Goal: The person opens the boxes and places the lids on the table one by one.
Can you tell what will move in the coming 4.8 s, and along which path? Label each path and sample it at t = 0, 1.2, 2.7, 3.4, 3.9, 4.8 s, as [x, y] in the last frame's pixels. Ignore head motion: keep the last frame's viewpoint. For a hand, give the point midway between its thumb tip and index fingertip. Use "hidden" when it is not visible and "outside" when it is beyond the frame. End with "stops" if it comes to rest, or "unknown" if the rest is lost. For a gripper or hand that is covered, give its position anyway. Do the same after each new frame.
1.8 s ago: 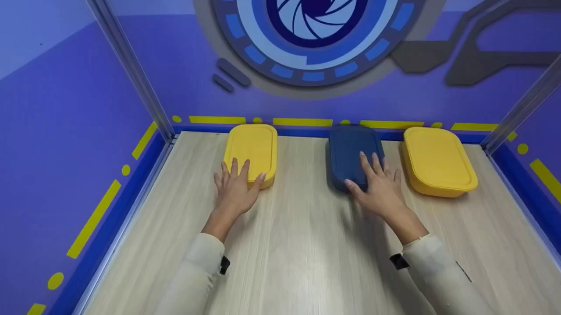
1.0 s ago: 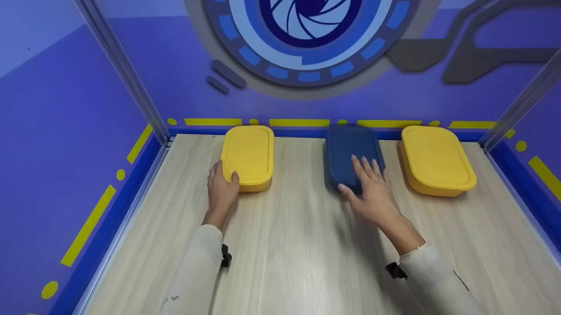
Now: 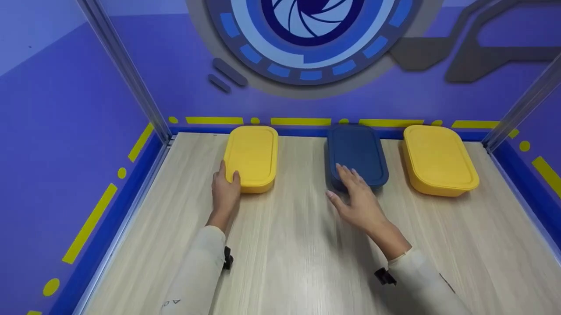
yellow plastic box: [252, 169] [272, 187] stops
yellow plastic lid: [252, 156] [271, 175] stops
left hand: [233, 169] [253, 188] stops
right hand: [335, 182] [306, 199] [290, 195] stops

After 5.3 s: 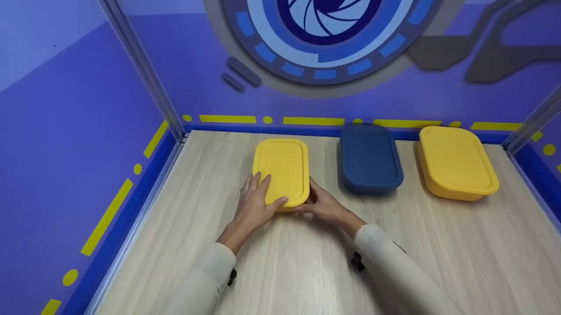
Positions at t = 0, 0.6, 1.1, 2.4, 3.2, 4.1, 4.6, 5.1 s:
left hand: [281, 189] [287, 199] stops

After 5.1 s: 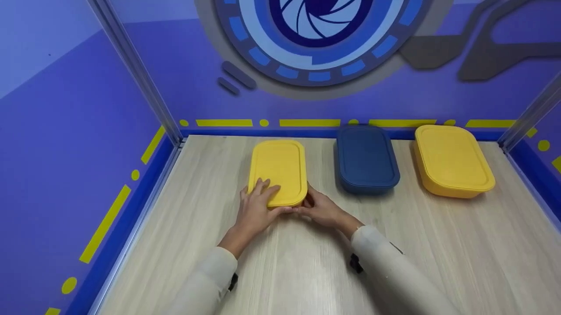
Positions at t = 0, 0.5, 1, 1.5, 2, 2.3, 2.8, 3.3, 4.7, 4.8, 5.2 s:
yellow plastic lid: [278, 172] [278, 173] [277, 170] [276, 169] [273, 164] [271, 162] [267, 157] [260, 154] [248, 152] [246, 152] [239, 155]
left hand: [288, 199] [288, 199] [286, 199] [287, 198] [288, 192] [284, 191] [275, 187] [264, 179] [243, 172] [240, 172] [231, 171]

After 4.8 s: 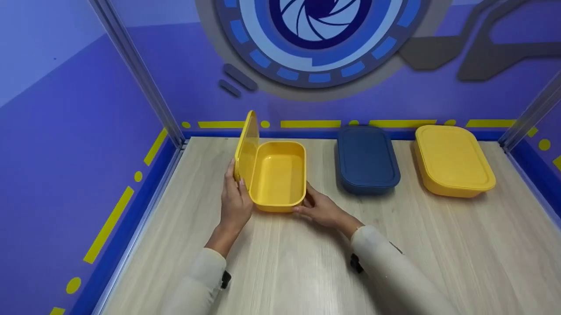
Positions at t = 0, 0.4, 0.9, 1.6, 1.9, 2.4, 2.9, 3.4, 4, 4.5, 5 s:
yellow plastic lid: [247, 152] [241, 156] [241, 164] [241, 166] [241, 166] [239, 166] [236, 167] [233, 170] [230, 174] [231, 178] [231, 179]
left hand: [242, 172] [233, 172] [233, 175] [233, 179] [234, 179] [228, 179] [224, 180] [226, 181] [222, 184] [219, 188] [224, 190]

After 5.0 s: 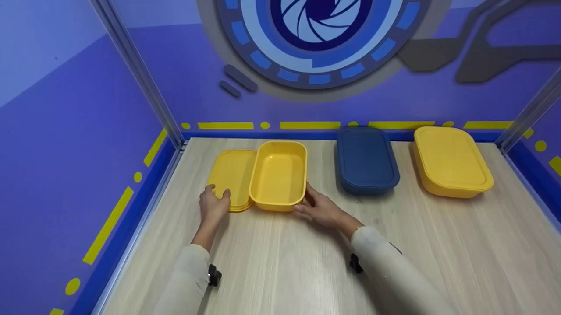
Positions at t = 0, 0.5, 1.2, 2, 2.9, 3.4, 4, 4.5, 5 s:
yellow plastic box: [279, 176] [279, 176] [279, 175] [278, 176] [278, 175] [279, 175] [279, 171] [279, 167] [279, 163]
yellow plastic lid: [231, 179] [231, 179] [230, 179] [230, 179] [230, 181] [230, 179] [230, 175] [231, 170] [232, 165]
left hand: [224, 191] [228, 191] [243, 195] [228, 212] [228, 214] [228, 213] [230, 207] [232, 200] [232, 195]

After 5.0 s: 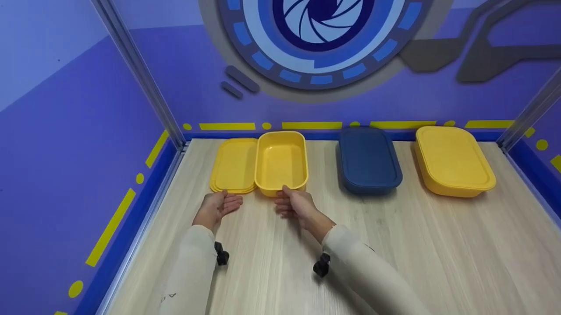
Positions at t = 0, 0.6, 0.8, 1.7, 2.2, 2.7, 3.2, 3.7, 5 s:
left hand: [234, 196] [234, 194] [234, 195] [233, 194] [233, 194] [236, 193] [274, 208] [285, 212] [279, 222]
right hand: [283, 194] [284, 193] [284, 193] [286, 194] [285, 197] [300, 195] [369, 189] [402, 183] [396, 166]

